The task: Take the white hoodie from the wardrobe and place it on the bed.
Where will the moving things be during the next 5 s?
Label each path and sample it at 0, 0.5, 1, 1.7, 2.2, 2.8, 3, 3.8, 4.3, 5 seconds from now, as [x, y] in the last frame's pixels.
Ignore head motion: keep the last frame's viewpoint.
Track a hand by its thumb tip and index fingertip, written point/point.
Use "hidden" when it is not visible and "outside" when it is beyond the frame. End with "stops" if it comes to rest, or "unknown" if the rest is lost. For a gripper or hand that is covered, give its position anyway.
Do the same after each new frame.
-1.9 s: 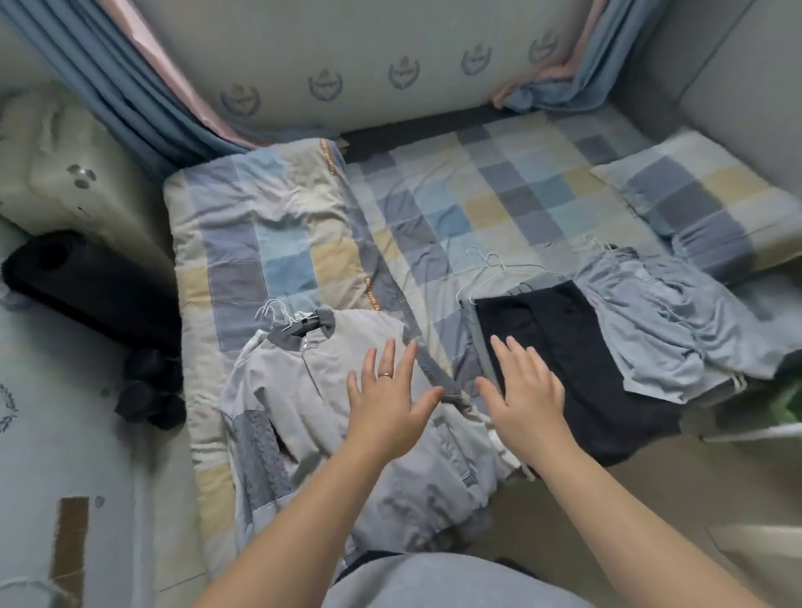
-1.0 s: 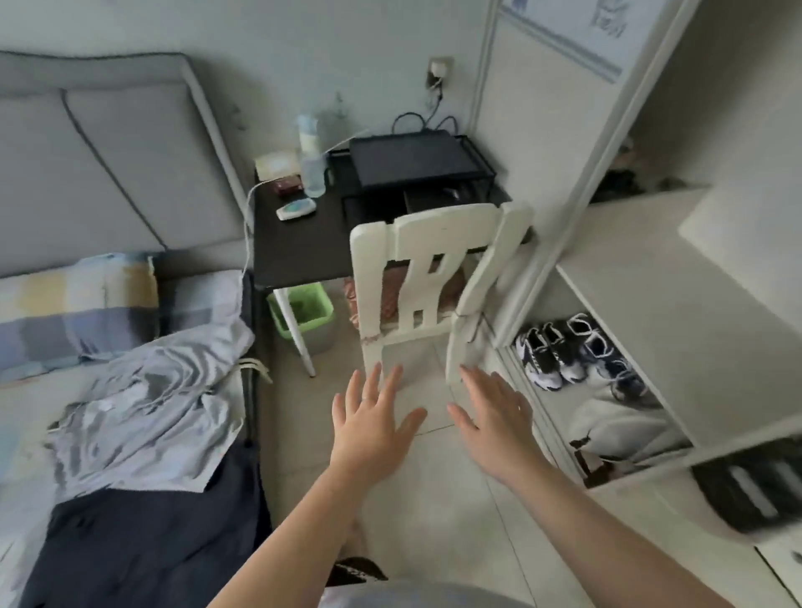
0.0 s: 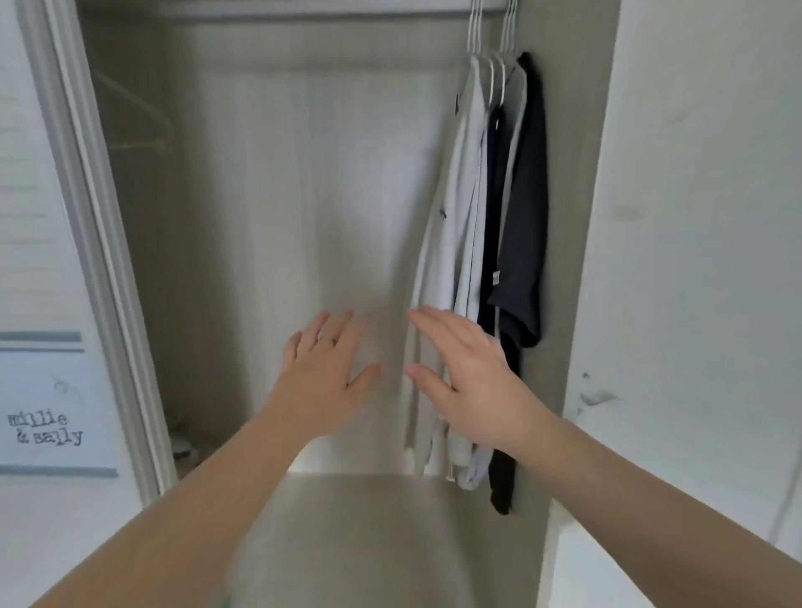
white sweatshirt on a hanger: [441, 257] [441, 257] [441, 257] [445, 201] [435, 206] [448, 183] [508, 180] hidden hidden hidden
left hand: [383, 360]/[368, 310] [417, 186]/[409, 148] [458, 129]/[452, 121] [438, 134]/[449, 121] [430, 130]/[436, 114] [418, 73]/[411, 54] [452, 45]/[447, 18] unknown
right hand: [411, 364]/[409, 311] [421, 121]/[418, 80] [439, 77]/[445, 81] [449, 86]/[447, 85] [448, 53]/[462, 49] outside outside unknown

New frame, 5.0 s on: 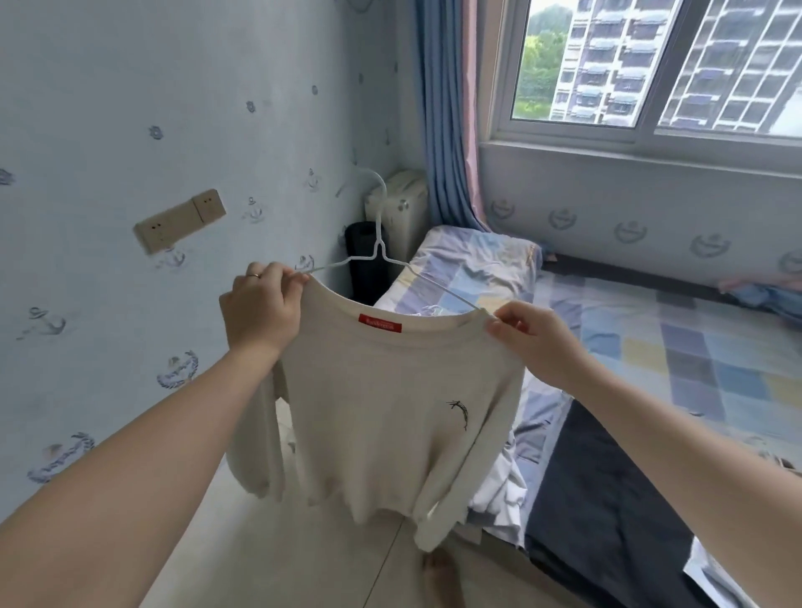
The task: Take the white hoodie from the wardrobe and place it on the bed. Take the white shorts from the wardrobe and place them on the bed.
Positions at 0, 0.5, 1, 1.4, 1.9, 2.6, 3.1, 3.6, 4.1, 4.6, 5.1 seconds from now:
white sweatshirt on a hanger: [382, 420] [419, 358] [411, 361] [416, 375] [433, 369] stops
left hand: [297, 275]/[288, 282] [364, 234]/[357, 242] [389, 270]/[385, 274] [400, 292]/[396, 291] [420, 317]/[421, 304] [562, 383]/[581, 360] outside unknown
right hand: [488, 323]/[491, 331] [491, 267]/[493, 271] [480, 292]/[482, 296] [470, 307]/[475, 307] [448, 319]/[464, 315] [587, 422]/[628, 422] outside unknown

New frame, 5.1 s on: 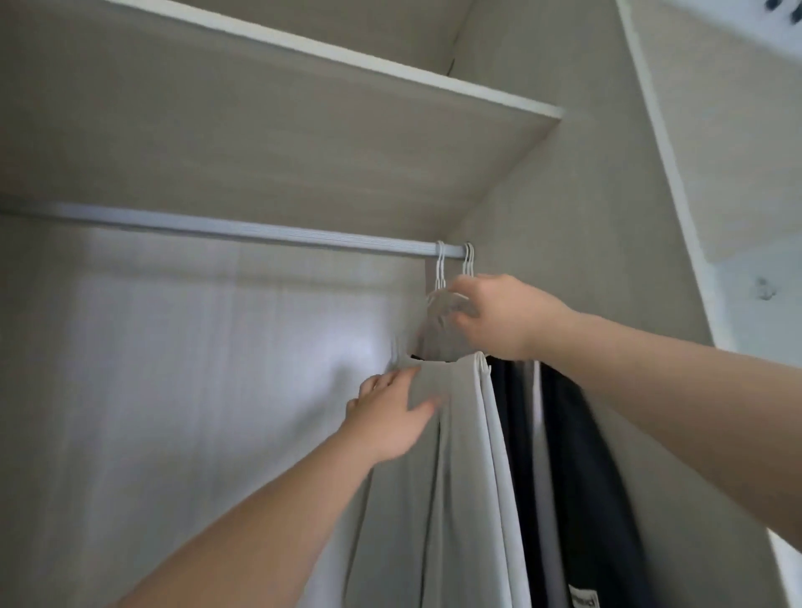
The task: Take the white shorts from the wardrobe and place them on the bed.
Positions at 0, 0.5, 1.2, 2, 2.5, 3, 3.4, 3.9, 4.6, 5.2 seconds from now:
white shorts on a hanger: [451, 489] [451, 489] [415, 464] [449, 465] outside hidden hidden hidden hidden hidden
left hand: [438, 392]/[417, 360] [456, 378]/[445, 359] [428, 371]/[431, 356] [448, 336]/[427, 309] [743, 253]/[652, 206] unknown
right hand: [456, 310]/[452, 295] [460, 311]/[466, 311] [438, 300]/[426, 306] [498, 265]/[492, 288] outside unknown

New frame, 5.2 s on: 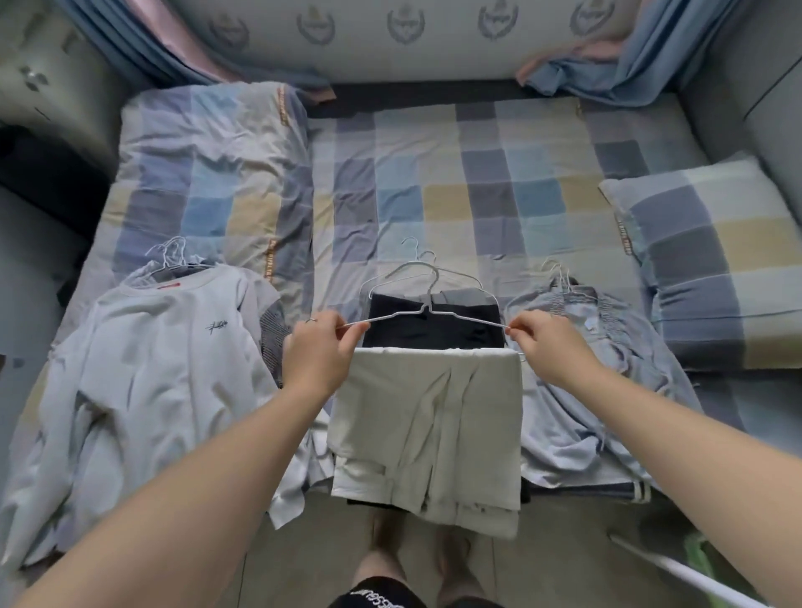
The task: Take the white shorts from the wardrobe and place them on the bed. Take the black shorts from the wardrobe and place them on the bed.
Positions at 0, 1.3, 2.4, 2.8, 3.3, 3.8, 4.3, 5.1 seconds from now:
white shorts on a hanger: [429, 432] [469, 421] stops
left hand: [361, 319]/[344, 336] [462, 342]/[453, 301] outside unknown
right hand: [512, 329]/[505, 335] [493, 357]/[517, 323] outside unknown

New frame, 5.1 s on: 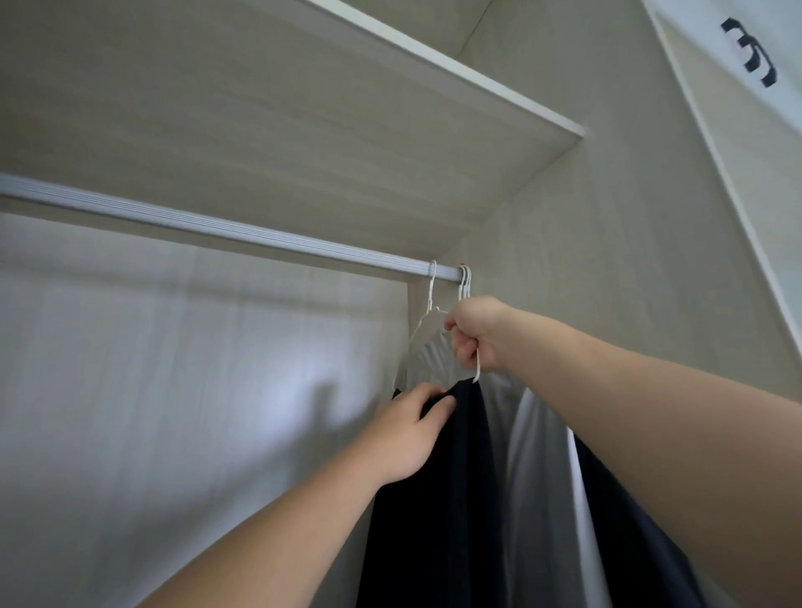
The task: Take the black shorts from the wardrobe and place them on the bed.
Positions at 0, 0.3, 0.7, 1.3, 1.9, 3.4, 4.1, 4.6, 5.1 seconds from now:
black shorts on a hanger: [439, 514] [423, 522] [444, 522] outside hidden hidden hidden hidden hidden
left hand: [448, 396]/[451, 401] [452, 402]/[449, 387] [439, 371]/[428, 340] [711, 250]/[695, 241] unknown
right hand: [456, 327]/[451, 324] [448, 320]/[442, 322] [490, 303]/[482, 320] outside unknown

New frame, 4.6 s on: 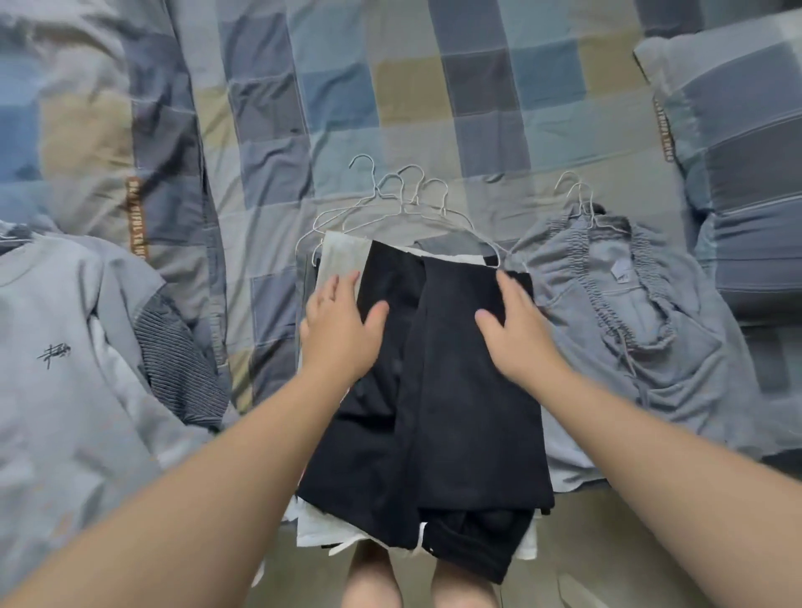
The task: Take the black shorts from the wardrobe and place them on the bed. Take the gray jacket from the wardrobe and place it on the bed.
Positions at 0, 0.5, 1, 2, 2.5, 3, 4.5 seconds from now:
black shorts on a hanger: [432, 395] [407, 428] [407, 428] [407, 428] hidden hidden hidden
left hand: [380, 301]/[351, 271] [378, 475]/[330, 373] outside/[181, 509] unknown
right hand: [480, 311]/[501, 272] [489, 490]/[510, 383] outside/[397, 523] unknown

